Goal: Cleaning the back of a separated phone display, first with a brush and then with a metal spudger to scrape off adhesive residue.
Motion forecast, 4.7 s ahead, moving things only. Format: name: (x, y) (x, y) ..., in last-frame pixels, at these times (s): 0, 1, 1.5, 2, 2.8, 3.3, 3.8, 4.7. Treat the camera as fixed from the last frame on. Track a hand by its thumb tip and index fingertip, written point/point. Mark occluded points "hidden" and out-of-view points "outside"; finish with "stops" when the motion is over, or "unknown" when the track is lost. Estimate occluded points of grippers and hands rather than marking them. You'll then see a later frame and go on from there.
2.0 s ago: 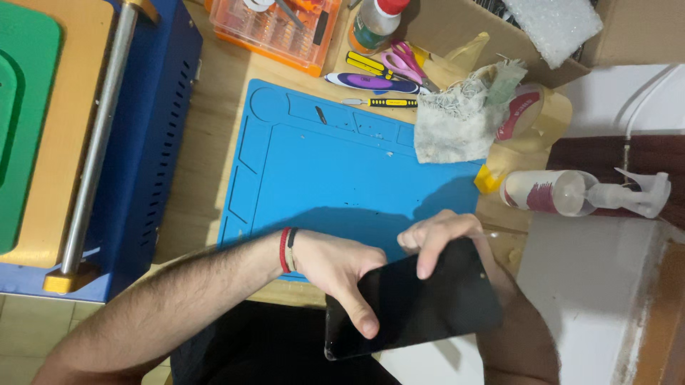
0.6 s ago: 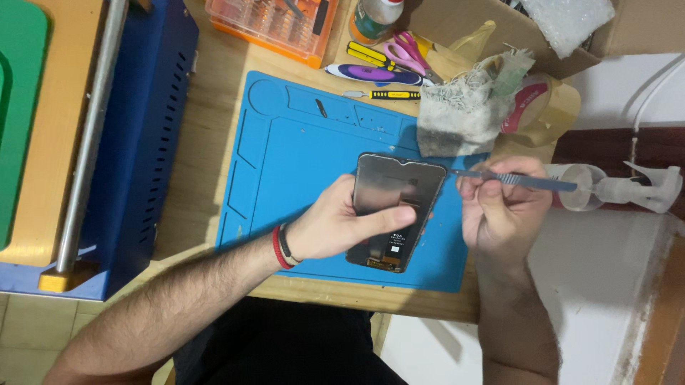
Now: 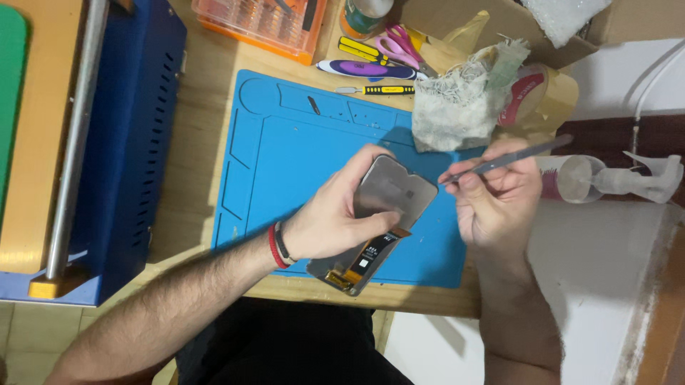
black phone display panel: (375, 225) (355, 250) (348, 252) (348, 254) (345, 256) stops
long flat metal scraping tool: (505, 159) (485, 177) (481, 181) (477, 175) (473, 178) (476, 177) stops
left hand: (400, 222)/(407, 170) (400, 236)/(396, 236) (397, 234)/(396, 233) (397, 236)/(397, 234) (398, 235)/(382, 243) (395, 233)/(378, 239) stops
right hand: (466, 170)/(491, 157) (424, 204)/(444, 197) (414, 207)/(432, 201) (419, 204)/(436, 198) (414, 214)/(429, 205) (416, 209)/(431, 199) (413, 208)/(430, 198) (414, 213)/(431, 203)

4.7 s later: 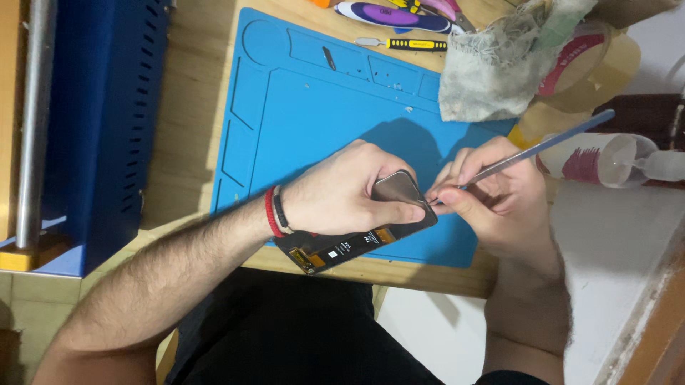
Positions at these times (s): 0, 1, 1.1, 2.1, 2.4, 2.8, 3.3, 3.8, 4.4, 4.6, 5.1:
long flat metal scraping tool: (520, 156) (527, 156) (526, 156) (524, 152) (524, 158) (519, 160) (509, 165) (518, 160) (519, 157) (514, 151) (521, 157)
left hand: (414, 212)/(402, 217) (420, 212)/(417, 210) (418, 212)/(415, 211) (427, 212)/(409, 214) (422, 213)/(400, 216) (419, 216)/(382, 217) (414, 227)/(375, 220) (424, 218)/(385, 221) (426, 217)/(390, 217) (427, 216)/(403, 219) (426, 216)/(379, 213)
right hand: (440, 190)/(461, 180) (446, 187)/(470, 177) (447, 185)/(472, 176) (445, 190)/(471, 180) (439, 188)/(470, 175) (436, 195)/(463, 185) (433, 208)/(455, 194) (442, 203)/(467, 189) stops

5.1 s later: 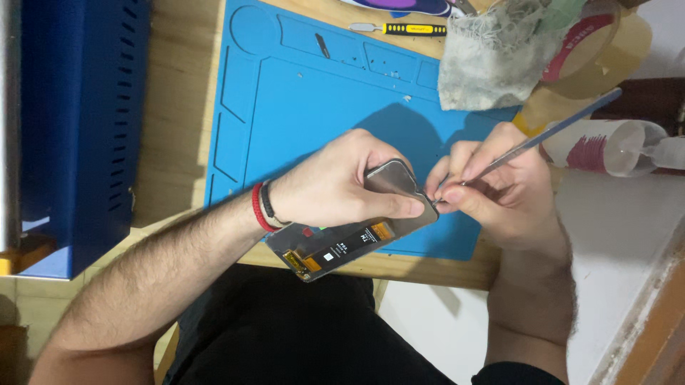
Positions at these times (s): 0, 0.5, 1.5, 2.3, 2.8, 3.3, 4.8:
long flat metal scraping tool: (524, 145) (525, 138) (515, 132) (500, 125) (511, 130) (506, 127) (504, 128)
left hand: (425, 209)/(376, 207) (425, 205)/(393, 208) (423, 200)/(384, 205) (423, 192)/(377, 196) (424, 196)/(392, 202) (424, 195)/(380, 199) (423, 190)/(389, 198)
right hand: (442, 191)/(472, 177) (445, 183)/(474, 168) (452, 177)/(475, 162) (447, 170)/(469, 158) (445, 177)/(469, 165) (445, 169)/(471, 156) (443, 172)/(467, 158)

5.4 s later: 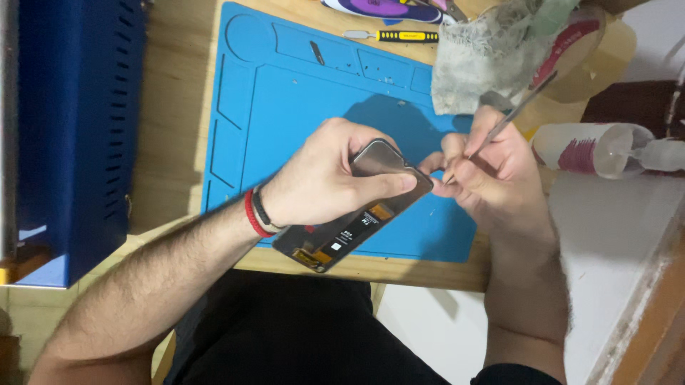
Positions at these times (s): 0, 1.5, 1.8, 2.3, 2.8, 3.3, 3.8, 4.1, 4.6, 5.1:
black phone display panel: (353, 207) (360, 205) (371, 206) (379, 205) (381, 201) (384, 204) stops
long flat metal scraping tool: (500, 126) (520, 129) (529, 126) (528, 130) (524, 131) (523, 139) (546, 145) (544, 140) (555, 148) (525, 133)
left hand: (417, 180)/(387, 194) (417, 171)/(390, 186) (418, 167)/(390, 179) (416, 166)/(406, 169) (410, 158)/(400, 166) (416, 166)/(406, 171) (418, 172)/(406, 177) (416, 169)/(403, 174) (415, 167)/(398, 177) (423, 180)/(409, 186)
right hand: (453, 166)/(470, 155) (452, 159)/(477, 148) (456, 152)/(482, 145) (460, 152)/(484, 142) (492, 134)/(483, 136) (470, 147)/(473, 147) (461, 158)/(481, 151) (461, 160)/(480, 152) (460, 158)/(482, 153) (458, 160)/(469, 154)

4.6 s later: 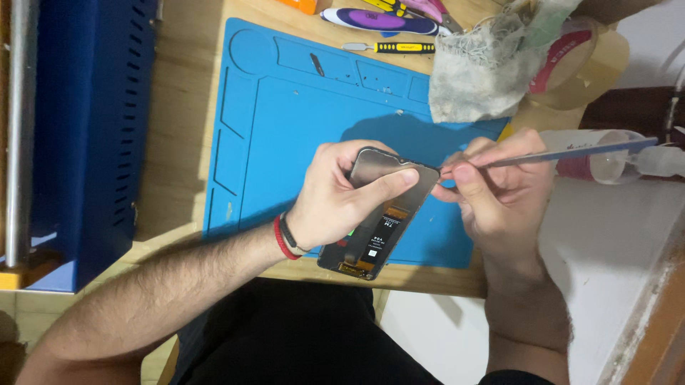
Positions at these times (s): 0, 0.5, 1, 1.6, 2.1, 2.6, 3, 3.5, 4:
long flat metal scraping tool: (548, 156) (520, 141) (525, 144) (533, 142) (514, 143) (532, 147) (488, 173) (499, 162) (521, 158)
left hand: (412, 175)/(396, 184) (420, 187)/(407, 194) (416, 182)/(398, 189) (412, 171)/(391, 185) (420, 183)/(407, 192) (417, 179)/(403, 186) (418, 178)/(406, 185) (418, 177)/(400, 191) (417, 180)/(397, 189)
right hand: (456, 166)/(478, 161) (455, 168)/(465, 161) (457, 167)/(470, 159) (472, 156)/(488, 151) (459, 161)/(469, 158) (474, 152)/(468, 148) (450, 168)/(438, 160) (464, 145)/(452, 150) (552, 136)/(490, 99)

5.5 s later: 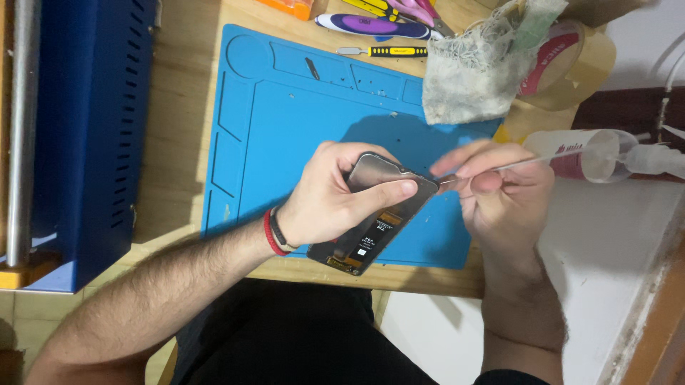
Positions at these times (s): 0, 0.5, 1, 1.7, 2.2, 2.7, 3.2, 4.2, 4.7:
black phone display panel: (371, 214) (372, 215) (372, 215) (373, 210) (376, 211) (383, 203) (368, 226) (358, 244) (360, 242)
long flat metal scraping tool: (518, 164) (534, 150) (544, 157) (532, 153) (535, 156) (533, 156) (515, 138) (492, 155) (484, 147)
left hand: (413, 187)/(399, 193) (412, 183)/(391, 192) (411, 184)/(391, 191) (409, 174)/(389, 186) (408, 173)/(397, 178) (408, 169)/(405, 170) (424, 210)/(405, 216) (418, 233)/(380, 232) (419, 230)/(379, 224)
right hand: (486, 187)/(460, 175) (455, 171)/(470, 167) (453, 173)/(477, 168) (455, 160)/(472, 159) (452, 159)/(471, 160) (459, 156)/(474, 158) (442, 164)/(474, 146) (412, 185)/(437, 180) (414, 186)/(436, 174)

